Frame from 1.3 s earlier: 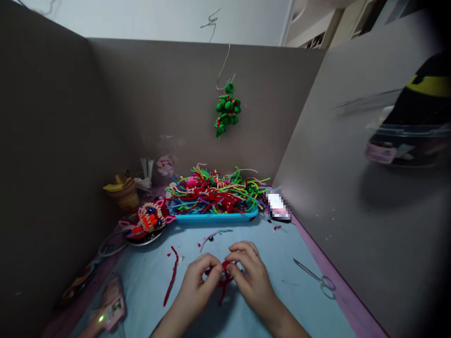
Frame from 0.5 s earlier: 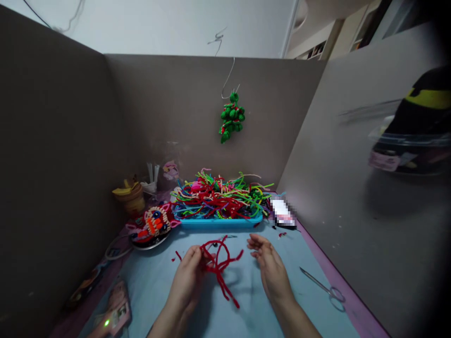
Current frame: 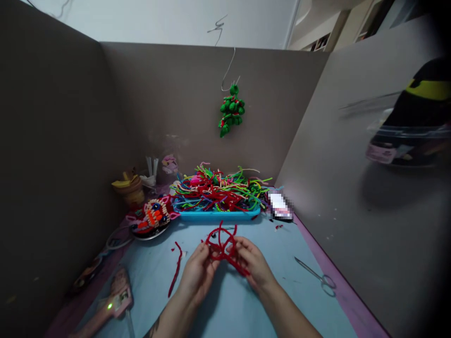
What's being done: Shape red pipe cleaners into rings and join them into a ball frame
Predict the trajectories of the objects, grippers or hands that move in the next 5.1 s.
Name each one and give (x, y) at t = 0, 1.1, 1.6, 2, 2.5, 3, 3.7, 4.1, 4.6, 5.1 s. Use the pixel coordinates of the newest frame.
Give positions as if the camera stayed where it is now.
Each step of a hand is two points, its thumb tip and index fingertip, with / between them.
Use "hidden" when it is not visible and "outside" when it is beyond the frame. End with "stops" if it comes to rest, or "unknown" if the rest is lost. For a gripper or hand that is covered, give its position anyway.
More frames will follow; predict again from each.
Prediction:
red pipe cleaner ring frame: (222, 247) (215, 246) (220, 247) (219, 250) (217, 253) (227, 280) stops
left hand: (212, 244)/(212, 246) (211, 242)/(211, 251) (215, 244)/(217, 249) (212, 242)/(212, 254) (209, 241)/(205, 250) (227, 259)/(221, 268) (226, 255)/(224, 264) (224, 253)/(223, 255) (224, 251)/(221, 251) (224, 251)/(220, 252)
right hand: (234, 244)/(231, 242) (241, 253)/(242, 234) (228, 255)/(227, 260) (225, 260)/(225, 265) (256, 256)/(245, 235) (226, 265)/(226, 261) (230, 260)/(229, 264) (229, 260)/(222, 258) (228, 259)/(222, 255) (227, 258)/(223, 261)

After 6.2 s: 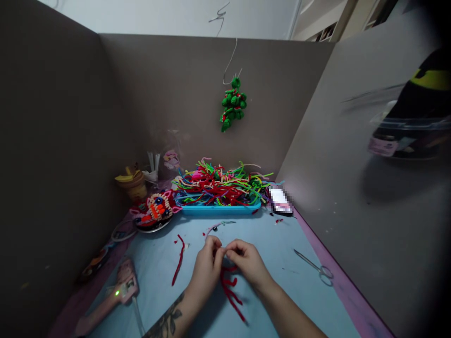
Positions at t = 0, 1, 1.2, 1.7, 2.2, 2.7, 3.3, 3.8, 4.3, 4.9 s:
red pipe cleaner ring frame: (226, 273) (226, 264) (227, 266) (228, 267) (226, 254) (225, 265) (220, 238) (226, 240) (224, 243) (228, 272)
left hand: (223, 247)/(221, 250) (229, 254)/(223, 249) (229, 254)/(223, 250) (228, 257)/(224, 253) (226, 247)/(217, 241) (219, 238)/(222, 243) (213, 235)/(211, 231) (224, 245)/(220, 243) (219, 240)/(216, 245) (223, 256)/(219, 259)
right hand: (225, 252)/(226, 254) (227, 245)/(231, 253) (226, 247)/(230, 253) (226, 251)/(230, 256) (239, 239)/(225, 236) (230, 256)/(225, 251) (238, 242)/(233, 236) (233, 244)/(229, 247) (231, 251)/(228, 250) (235, 247)/(233, 248)

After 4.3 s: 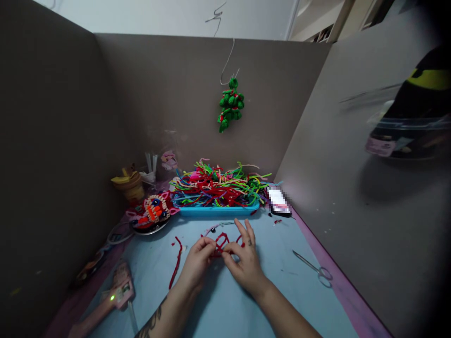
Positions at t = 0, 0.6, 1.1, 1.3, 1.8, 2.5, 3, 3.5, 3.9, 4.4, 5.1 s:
red pipe cleaner ring frame: (223, 245) (227, 275) (226, 271) (227, 272) (227, 270) (226, 271) (226, 272) (226, 270) (225, 265) (224, 266) (222, 269)
left hand: (217, 242)/(214, 247) (221, 258)/(218, 262) (225, 253)/(222, 260) (226, 252)/(222, 259) (225, 250)/(221, 259) (226, 249)/(222, 259) (224, 251)/(225, 260) (223, 251)/(224, 253) (221, 251)/(221, 252) (220, 251)/(219, 252) (223, 252)/(217, 249)
right hand: (230, 253)/(227, 252) (233, 249)/(232, 250) (225, 259)/(226, 259) (224, 260)/(228, 259) (222, 256)/(223, 254) (225, 249)/(224, 257) (224, 253)/(223, 256) (223, 251)/(221, 252) (224, 253)/(222, 250) (224, 256)/(224, 255) (225, 259)/(224, 262)

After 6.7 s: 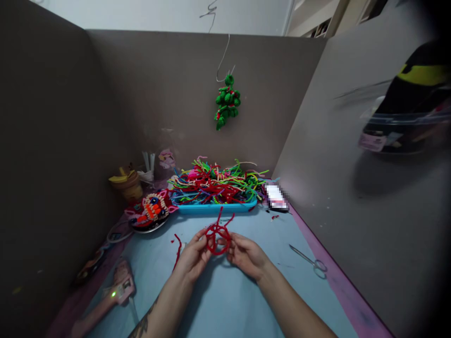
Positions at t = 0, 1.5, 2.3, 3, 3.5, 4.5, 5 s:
red pipe cleaner ring frame: (218, 239) (222, 245) (225, 266) (225, 269) (227, 266) (223, 259) (223, 258)
left hand: (210, 237)/(206, 229) (219, 241)/(219, 236) (221, 251)/(221, 248) (223, 256)/(223, 254) (222, 253)/(225, 241) (218, 245)/(218, 241) (218, 245)/(218, 241)
right hand: (232, 235)/(223, 234) (225, 244)/(231, 248) (235, 236)/(229, 228) (233, 247)/(232, 241) (226, 246)/(226, 248) (226, 254)/(227, 245) (225, 251)/(231, 249)

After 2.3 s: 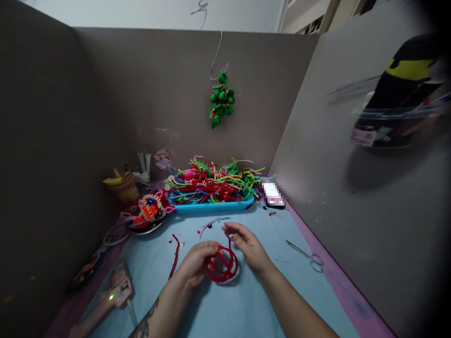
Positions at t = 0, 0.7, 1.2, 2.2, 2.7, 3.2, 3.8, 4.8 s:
red pipe cleaner ring frame: (223, 265) (223, 268) (224, 264) (220, 257) (220, 256) (215, 247) (215, 246) (220, 247)
left hand: (218, 250)/(219, 247) (220, 255)/(221, 252) (220, 252)/(222, 239) (215, 244)/(216, 240) (215, 243)/(215, 240) (209, 237)/(208, 232) (206, 236)/(207, 229) (206, 235)/(209, 237)
right hand: (232, 235)/(226, 226) (230, 245)/(229, 239) (223, 245)/(223, 247) (223, 252)/(225, 244) (222, 250)/(228, 248) (227, 249)/(232, 245) (225, 241)/(229, 239) (230, 240)/(233, 236)

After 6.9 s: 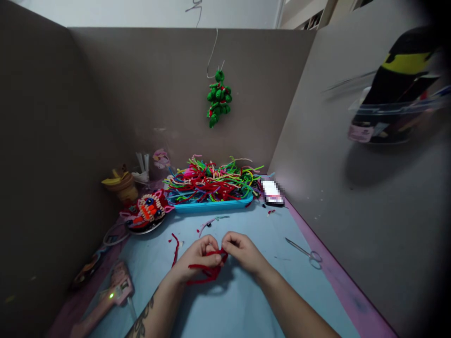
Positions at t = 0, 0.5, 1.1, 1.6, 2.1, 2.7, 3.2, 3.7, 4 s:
red pipe cleaner ring frame: (214, 264) (220, 269) (218, 263) (216, 263) (218, 267) (224, 250) (218, 249) (217, 249) (215, 253)
left hand: (221, 256)/(216, 251) (223, 254)/(216, 250) (221, 247)/(214, 245) (224, 252)/(215, 249) (221, 251)/(214, 248) (209, 234)/(217, 236) (214, 237)/(214, 245) (214, 236)/(215, 246) (213, 237)/(211, 245)
right hand: (220, 244)/(224, 251) (218, 248)/(224, 254) (222, 246)/(218, 250) (219, 248)/(224, 255) (218, 246)/(220, 252) (227, 233)/(230, 240) (224, 238)/(219, 242) (223, 243)/(224, 250) (224, 241)/(223, 249)

